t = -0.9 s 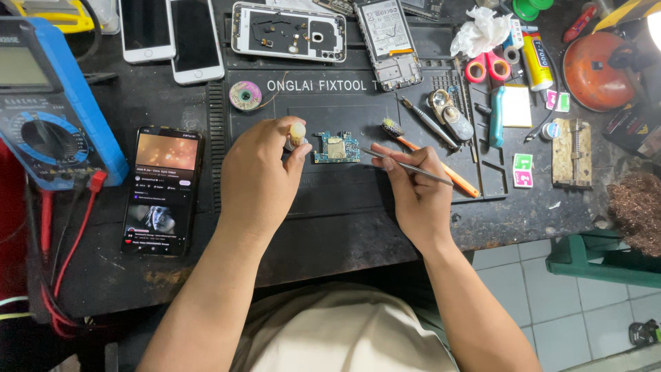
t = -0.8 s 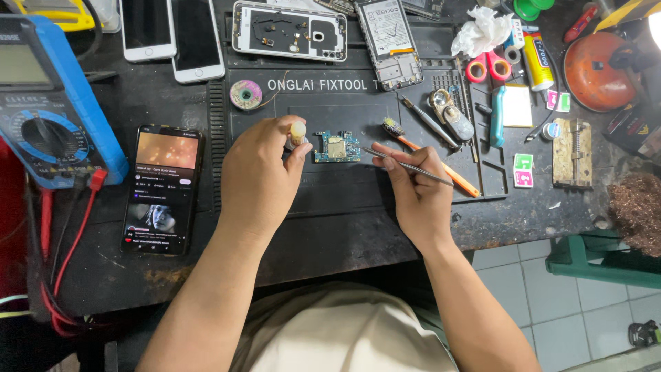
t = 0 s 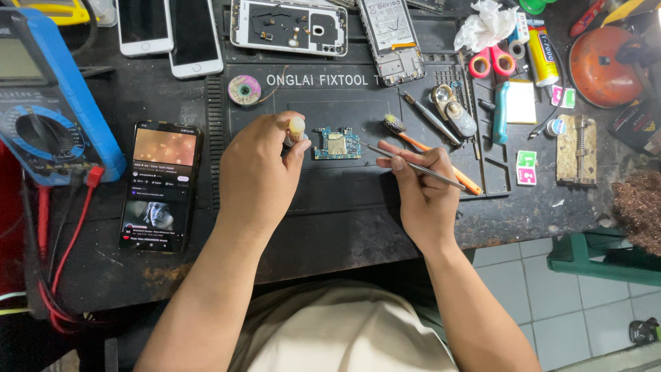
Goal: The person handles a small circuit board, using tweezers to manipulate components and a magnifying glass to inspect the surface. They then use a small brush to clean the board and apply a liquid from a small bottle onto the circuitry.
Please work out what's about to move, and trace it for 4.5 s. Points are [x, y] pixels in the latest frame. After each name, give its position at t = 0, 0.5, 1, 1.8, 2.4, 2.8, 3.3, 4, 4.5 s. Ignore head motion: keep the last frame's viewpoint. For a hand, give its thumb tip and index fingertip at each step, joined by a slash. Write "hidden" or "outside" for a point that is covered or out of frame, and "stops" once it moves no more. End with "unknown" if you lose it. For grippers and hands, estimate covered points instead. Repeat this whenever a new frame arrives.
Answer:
metal tweezers: [415, 167] [458, 157] [425, 130] [431, 132] stops
yellowish flux syringe: [295, 129] [297, 130] [299, 129] [319, 130] [243, 89] [135, 64] [149, 77] stops
left hand: [307, 138]/[298, 117] [311, 137]/[298, 118] [309, 138]/[301, 123] [330, 141]/[312, 124] [318, 195]/[264, 148] [325, 218]/[310, 203] [327, 217]/[312, 196] [277, 109]/[264, 73] [265, 108]/[259, 73]
right hand: [395, 159]/[402, 160] [461, 144]/[441, 158] [432, 133]/[429, 134] [352, 155]/[356, 131] [240, 96]/[248, 76] [139, 75]/[153, 60] [243, 63]/[230, 10] [451, 164]/[456, 170] [455, 163]/[459, 169]

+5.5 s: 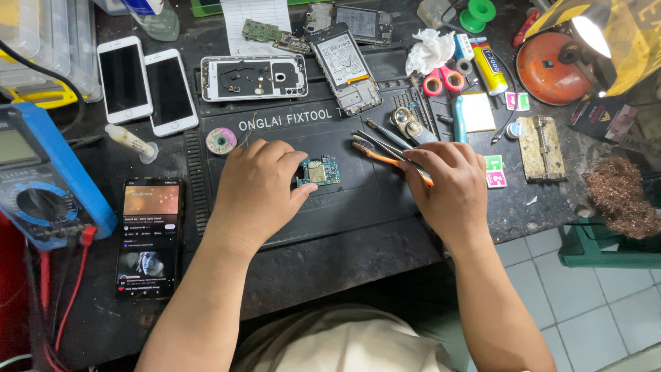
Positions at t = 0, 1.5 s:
right hand: [406, 161]/[409, 155] [421, 172]/[426, 170]

